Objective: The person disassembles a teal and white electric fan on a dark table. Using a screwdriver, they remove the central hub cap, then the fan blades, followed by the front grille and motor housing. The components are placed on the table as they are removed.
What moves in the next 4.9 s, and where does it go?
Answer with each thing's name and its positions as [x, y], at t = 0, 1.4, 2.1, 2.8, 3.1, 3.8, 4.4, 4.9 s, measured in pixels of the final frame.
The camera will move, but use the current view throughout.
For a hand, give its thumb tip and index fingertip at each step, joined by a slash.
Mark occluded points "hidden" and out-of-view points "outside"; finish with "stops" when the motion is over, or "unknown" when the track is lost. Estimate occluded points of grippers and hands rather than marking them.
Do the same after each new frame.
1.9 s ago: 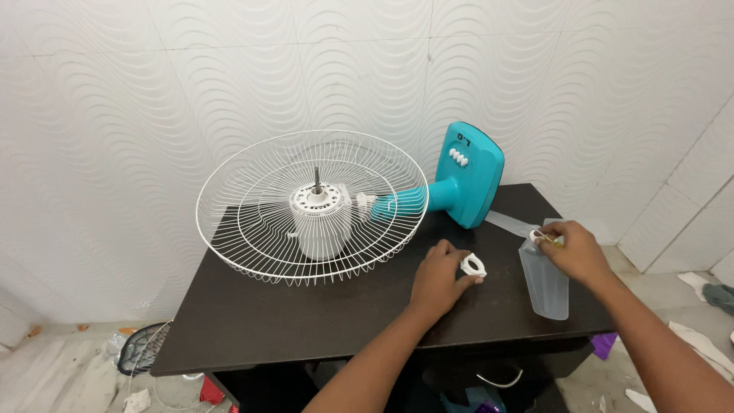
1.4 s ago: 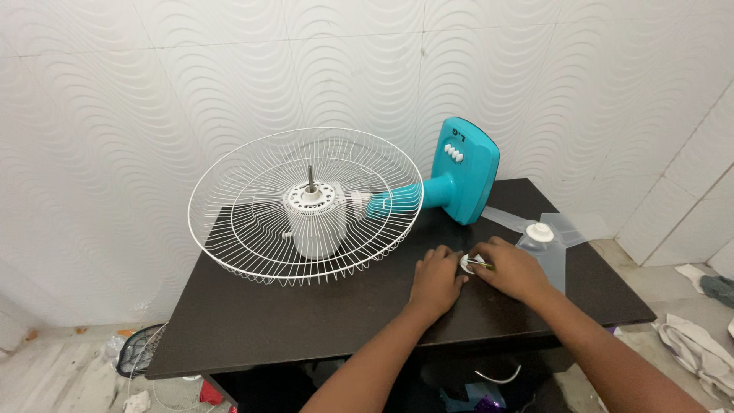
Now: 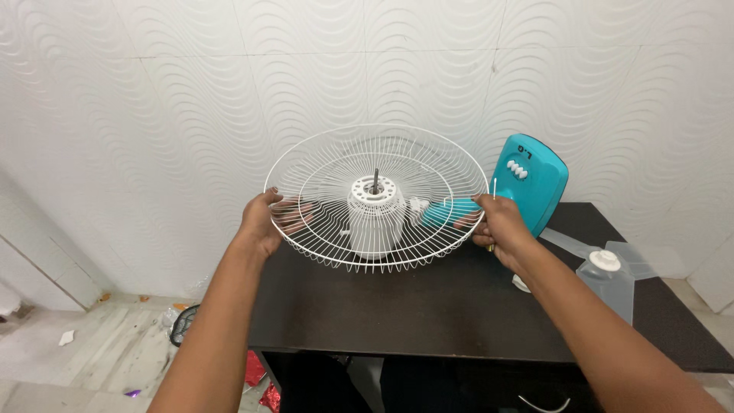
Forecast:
white wire fan grille: [376, 195] [434, 226] [441, 239] [447, 259] [450, 259] [450, 261] [452, 259] [458, 267]
translucent three-blade propeller: [606, 270] [606, 270] [606, 270] [606, 270] [606, 270] [587, 259] [702, 215] [469, 235]
white ring lock nut: [521, 283] hidden [510, 255] [524, 292] [526, 292] [528, 293] [531, 289] [538, 302]
white hub cap: [604, 260] [604, 260] [604, 260] [590, 246] [558, 193] [515, 255] [520, 252] [528, 265]
small yellow screwdriver: [492, 235] [663, 207] [581, 209] [601, 237] [612, 201] [684, 206] outside [550, 234]
left hand: [273, 194]/[282, 195] [317, 209]/[316, 189] [321, 219]/[329, 203] [325, 234]/[334, 214] [325, 236]/[334, 216] [325, 239]/[339, 222] [329, 244]/[336, 222] [334, 244]/[343, 221]
right hand: [476, 197]/[472, 207] [608, 203]/[620, 208] [529, 224]/[528, 203] [584, 246]/[604, 245] [567, 201]/[566, 188] [609, 259]/[647, 279] [716, 210]/[704, 220] [514, 232]/[512, 244]

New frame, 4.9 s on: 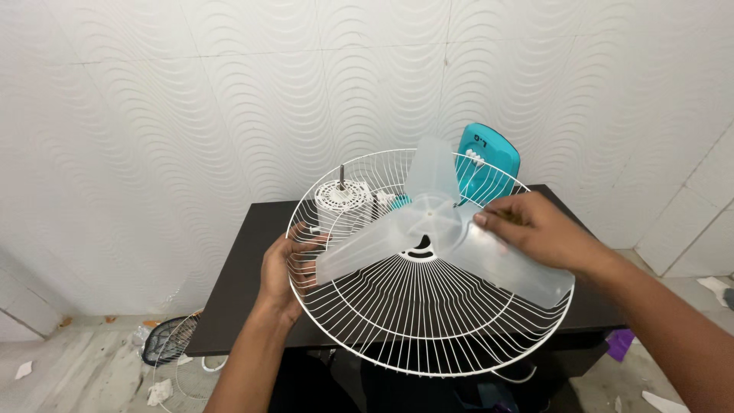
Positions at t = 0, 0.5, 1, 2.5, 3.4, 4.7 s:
white wire fan grille: [424, 255] [427, 274] [446, 305] [602, 317] [572, 255] [572, 255]
translucent three-blade propeller: [431, 223] [422, 255] [442, 298] [585, 303] [563, 243] [563, 243]
white ring lock nut: [497, 276] [506, 288] [528, 353] [700, 337] [644, 255] [644, 255]
white hub cap: [488, 245] [497, 256] [527, 321] [665, 299] [616, 235] [616, 235]
small yellow screwdriver: [505, 215] [592, 172] [549, 230] [649, 222] [562, 256] [490, 240]
teal fan stand: [482, 170] [482, 170] [482, 170] [482, 170] [462, 177] [436, 181]
white fan motor housing: [344, 212] [344, 212] [344, 212] [344, 212] [360, 235] [323, 233]
left hand: [300, 243]/[309, 219] [298, 262]/[308, 237] [310, 284]/[315, 258] [474, 314]/[453, 286] [429, 222]/[422, 207] [386, 231]/[378, 222]
right hand: [471, 216]/[472, 228] [565, 180]/[573, 186] [544, 243]/[551, 242] [626, 241]/[626, 232] [561, 261]/[551, 252] [491, 250]/[486, 244]

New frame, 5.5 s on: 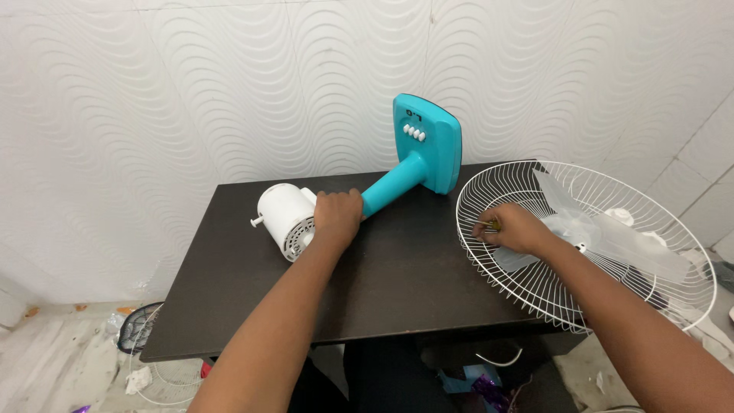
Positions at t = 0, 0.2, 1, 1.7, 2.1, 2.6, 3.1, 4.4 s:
small yellow screwdriver: [489, 224] [490, 227] [486, 236] [492, 229] [489, 228] [483, 221] [400, 247] [421, 226]
left hand: [362, 218]/[351, 208] [363, 217]/[352, 207] [363, 217]/[352, 207] [364, 216]/[352, 206] [363, 217]/[352, 207] [363, 218]/[351, 207] [358, 206]/[344, 206] [295, 227]/[290, 224]
right hand: [481, 242]/[475, 236] [487, 243]/[482, 235] [477, 251]/[474, 245] [485, 241]/[490, 236] [481, 242]/[478, 235] [477, 235]/[478, 230] [382, 257]/[382, 251] [399, 226]/[401, 217]

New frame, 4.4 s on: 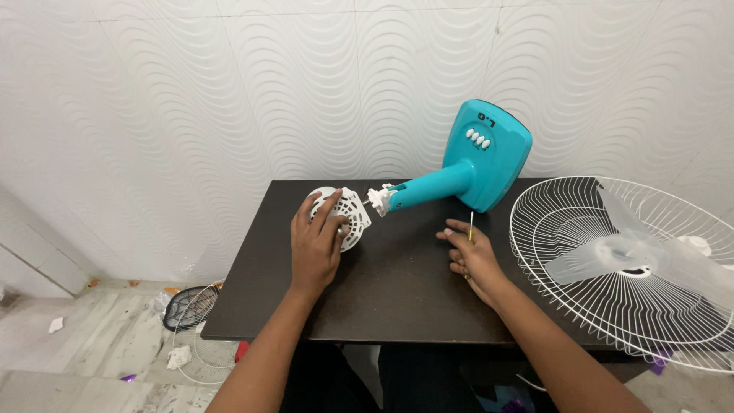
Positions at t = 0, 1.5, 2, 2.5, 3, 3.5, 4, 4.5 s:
small yellow screwdriver: [470, 233] hidden hidden [391, 226] [437, 216] [452, 213] [443, 224] [439, 223]
teal fan stand: [468, 172] [479, 182] [480, 185] [470, 189] [468, 190] [478, 201] [473, 192] [469, 183]
white fan motor housing: [337, 218] [352, 209] [349, 208] [336, 215] [334, 221] [339, 216] [334, 219] [333, 219]
left hand: [348, 225]/[344, 222] [363, 194]/[360, 176] [363, 200]/[352, 194] [362, 249]/[353, 223] [382, 218]/[375, 199] [380, 224]/[371, 206] [379, 227]/[365, 197] [379, 224]/[361, 194]
right hand: [449, 231]/[449, 222] [395, 215]/[394, 191] [395, 215]/[398, 192] [390, 232]/[389, 207] [416, 209]/[422, 225] [429, 200]/[441, 210] [428, 204]/[435, 210] [429, 194]/[420, 201]

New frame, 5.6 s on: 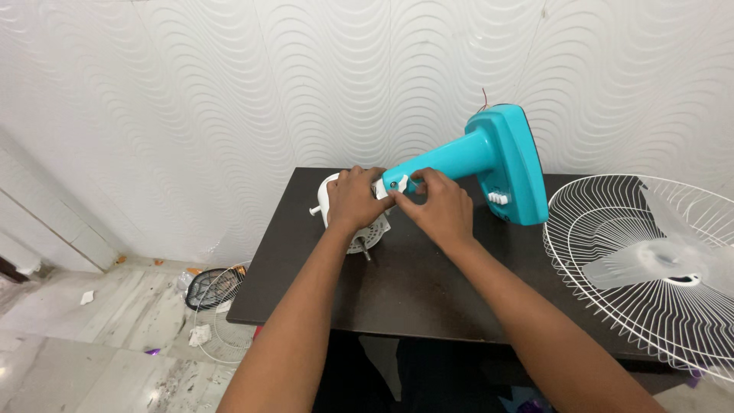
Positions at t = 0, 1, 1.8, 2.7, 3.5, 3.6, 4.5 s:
right hand: [399, 196]/[418, 185] [406, 183]/[413, 170] [386, 194]/[394, 187] [403, 201]/[393, 194] [393, 193]/[397, 179] [390, 199]/[394, 185] [401, 198]/[392, 189]

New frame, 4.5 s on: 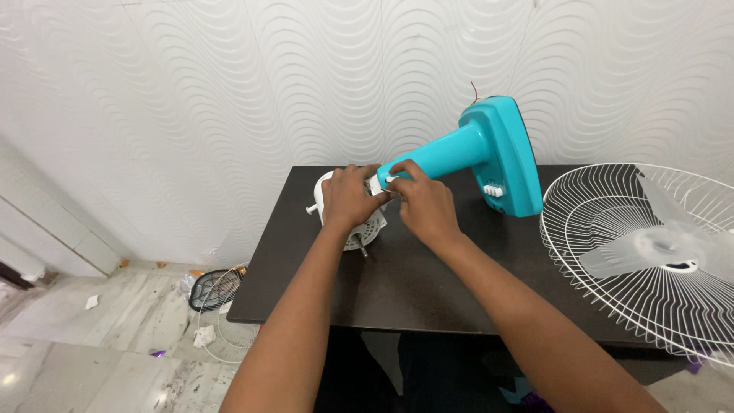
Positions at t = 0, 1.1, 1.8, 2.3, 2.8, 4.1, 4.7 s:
small yellow screwdriver: [392, 192] hidden hidden hidden hidden hidden [407, 169]
right hand: [398, 194]/[389, 184] [402, 183]/[405, 163] [390, 195]/[388, 179] [398, 186]/[395, 170] [398, 193]/[394, 171] [395, 196]/[386, 184] [389, 184]/[403, 184]

